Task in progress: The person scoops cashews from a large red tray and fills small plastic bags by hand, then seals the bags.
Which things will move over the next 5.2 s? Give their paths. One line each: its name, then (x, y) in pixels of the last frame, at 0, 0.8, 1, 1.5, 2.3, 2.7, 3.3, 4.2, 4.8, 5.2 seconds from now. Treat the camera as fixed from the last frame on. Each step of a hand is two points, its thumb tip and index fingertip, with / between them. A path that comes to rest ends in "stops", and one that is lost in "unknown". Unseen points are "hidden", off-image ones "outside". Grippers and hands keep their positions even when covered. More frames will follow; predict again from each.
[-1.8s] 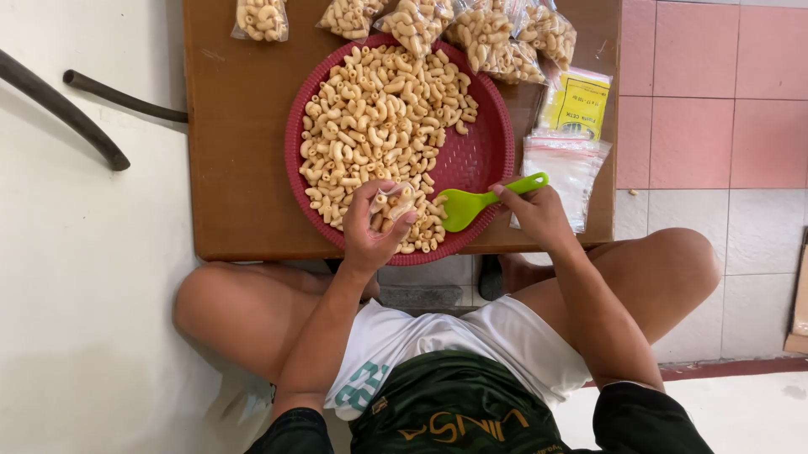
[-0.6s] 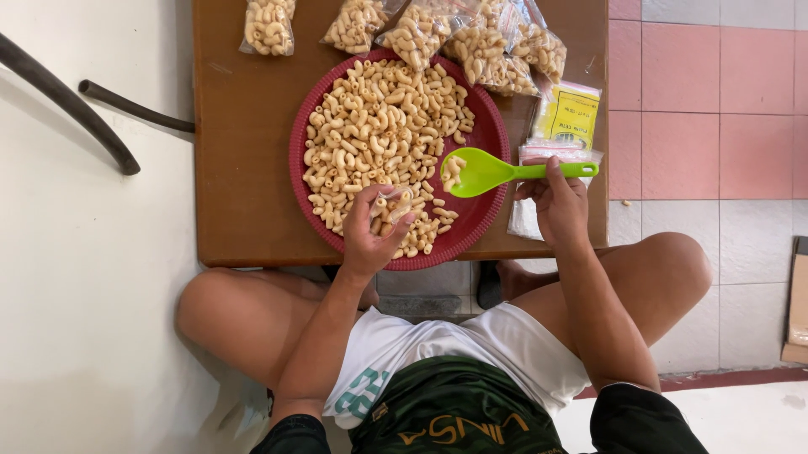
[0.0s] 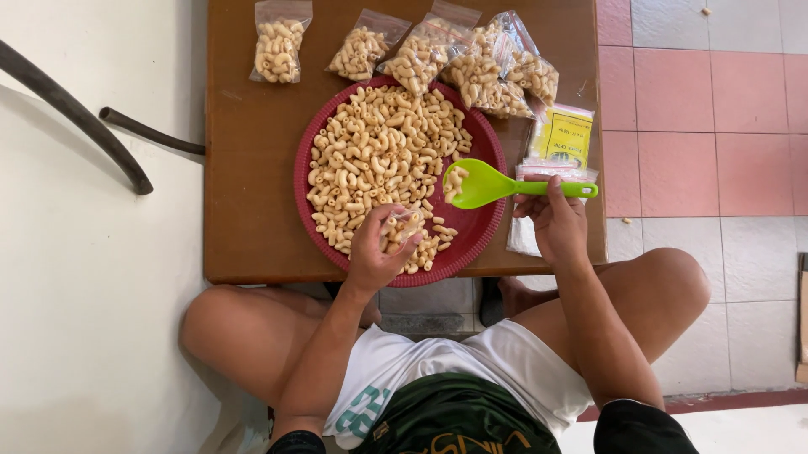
green plastic spoon: (508, 187) (507, 187) (515, 186) (494, 206) (480, 219) (507, 201) (477, 213) (476, 216) (506, 189) (478, 229)
clear zip bag of snacks: (401, 228) (405, 228) (406, 225) (412, 222) (410, 218) (379, 223) (373, 224) (379, 224) (404, 221) (408, 224)
left hand: (423, 235)/(403, 207) (423, 235)/(404, 207) (426, 232)/(404, 203) (441, 230)/(410, 195) (436, 228)/(412, 204) (372, 209)/(373, 200) (374, 212)/(369, 203) (400, 222)/(382, 205) (433, 231)/(396, 200) (440, 230)/(402, 197)
right hand: (559, 177)/(529, 174) (560, 177)/(527, 173) (568, 182)/(539, 177) (537, 223)/(517, 203) (500, 250)/(493, 229) (522, 194)/(515, 196) (500, 193)/(484, 200) (492, 197)/(480, 206) (551, 195)/(527, 184) (493, 264)/(490, 236)

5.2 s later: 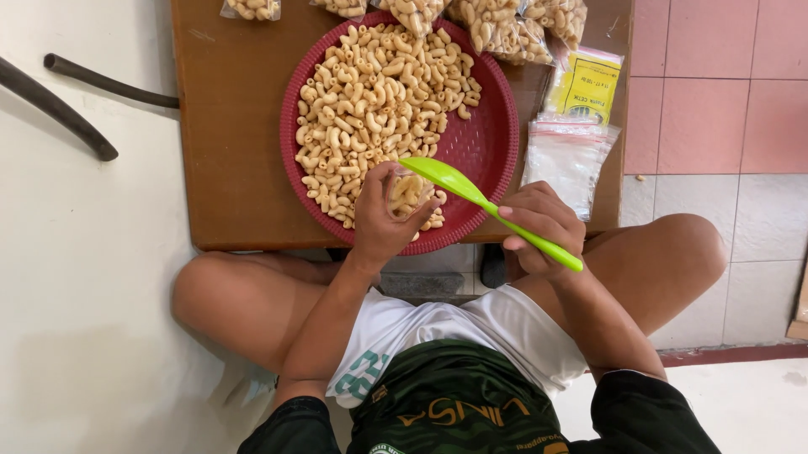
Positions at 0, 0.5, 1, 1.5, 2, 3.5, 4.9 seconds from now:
green plastic spoon: (486, 204) (556, 143) (569, 128) (560, 128) (523, 140) (489, 165) (473, 211)
clear zip bag of snacks: (408, 194) (391, 195) (377, 197) (372, 200) (373, 201) (369, 201) (403, 200)
left hand: (443, 201)/(401, 164) (399, 189)/(395, 176) (393, 193)/(374, 174) (376, 188)/(376, 181) (371, 186)/(373, 179) (373, 184)/(366, 175) (431, 201)/(391, 166)
right hand: (501, 245)/(499, 212) (605, 180)/(582, 149) (609, 150)/(593, 130) (595, 148)/(580, 130) (535, 157)/(533, 135) (527, 150)/(504, 154) (492, 247)/(487, 222)

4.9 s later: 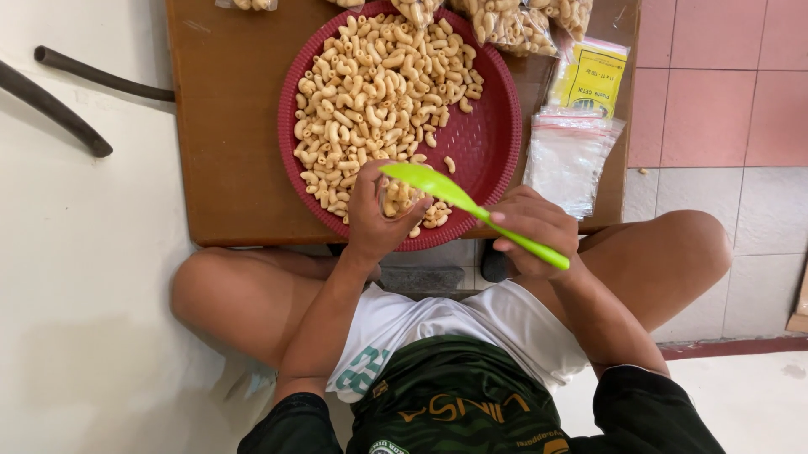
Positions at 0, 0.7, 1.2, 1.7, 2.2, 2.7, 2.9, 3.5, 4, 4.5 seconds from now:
green plastic spoon: (473, 209) (490, 169) (482, 168) (503, 176) (507, 184) (513, 137) (514, 132) (492, 133) stops
clear zip bag of snacks: (403, 197) (379, 196) (374, 196) (400, 192) (401, 198) (377, 200) (374, 200) (416, 203) (443, 202) (452, 212)
left hand: (431, 198)/(391, 162) (367, 183)/(369, 168) (375, 182)/(368, 170) (429, 202)/(385, 163) (422, 199)/(396, 170) (376, 188)/(374, 168) (371, 189)/(353, 160) (434, 220)/(392, 168) (441, 214)/(416, 172) (445, 210)/(432, 186)
right hand: (493, 246)/(488, 220) (494, 173)/(487, 160) (506, 163)/(491, 154) (536, 204)/(519, 178) (529, 223)/(521, 191) (544, 134)/(531, 128) (567, 129)/(572, 126) (421, 259)/(440, 170) (451, 220)/(445, 185) (448, 214)/(445, 198)

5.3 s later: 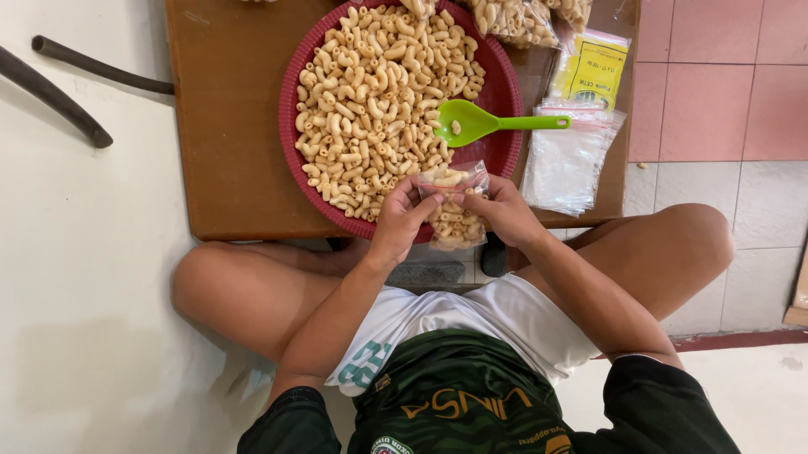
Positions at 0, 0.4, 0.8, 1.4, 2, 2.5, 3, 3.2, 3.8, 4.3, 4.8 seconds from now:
left hand: (443, 201)/(436, 189) (445, 198)/(444, 195) (433, 182)/(437, 174) (424, 178)/(429, 169) stops
right hand: (445, 199)/(448, 189) (446, 199)/(449, 197) (462, 180)/(460, 175) (464, 187)/(471, 178) (476, 173)/(473, 169) (476, 173)/(475, 171) (481, 171)/(478, 172) (482, 171)/(479, 173) (478, 176)/(476, 171) (472, 181)/(476, 178) (471, 185)/(472, 180)

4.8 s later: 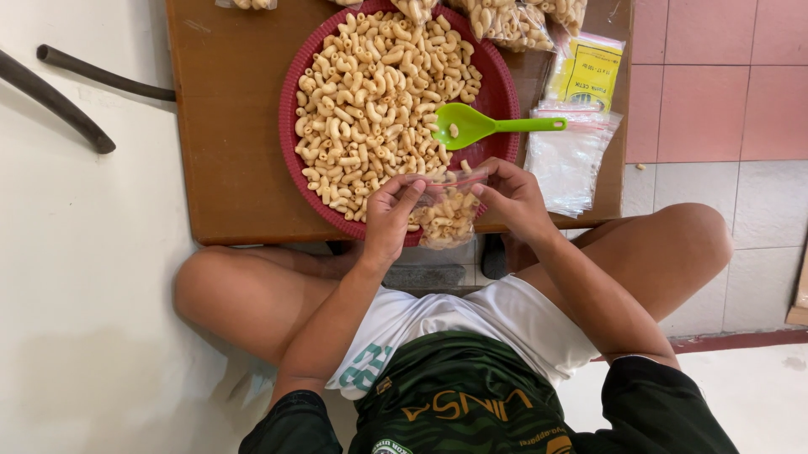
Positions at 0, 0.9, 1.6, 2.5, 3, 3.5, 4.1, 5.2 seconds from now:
clear zip bag of snacks: (447, 209) (450, 214) (452, 219) (451, 229) (458, 217) stops
left hand: (421, 182)/(429, 177) (423, 185)/(432, 180) (431, 191)/(438, 185) (451, 209)/(435, 194) (445, 202)/(430, 184) (447, 202)/(439, 187) (443, 202)/(435, 200) (443, 202)/(430, 189)
right hand: (469, 187)/(470, 182) (467, 188)/(467, 188) (464, 195)/(467, 195) (451, 206)/(455, 204) (466, 192)/(469, 192) (462, 193)/(464, 190) (462, 198)/(466, 193) (457, 202)/(458, 179)

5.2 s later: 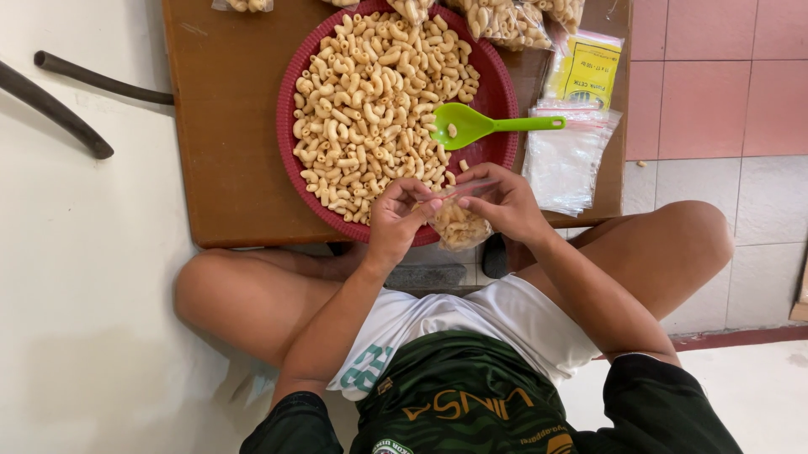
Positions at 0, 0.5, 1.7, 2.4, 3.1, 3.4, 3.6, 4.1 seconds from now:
clear zip bag of snacks: (460, 217) (440, 203) (452, 102) outside stops
left hand: (441, 203)/(428, 190) (416, 185)/(403, 172) (351, 168)/(348, 156) (309, 171)/(308, 166) (351, 168)/(352, 164) (368, 163)/(369, 160) (377, 164)/(376, 158) (375, 166)/(374, 160)
right hand: (455, 203)/(456, 179) (447, 217)/(447, 185) (455, 134)/(464, 113) (392, 87)/(399, 76) (652, 65)/(644, 60) (629, 97)/(638, 88) (598, 108)/(602, 96) (571, 124)/(577, 120)

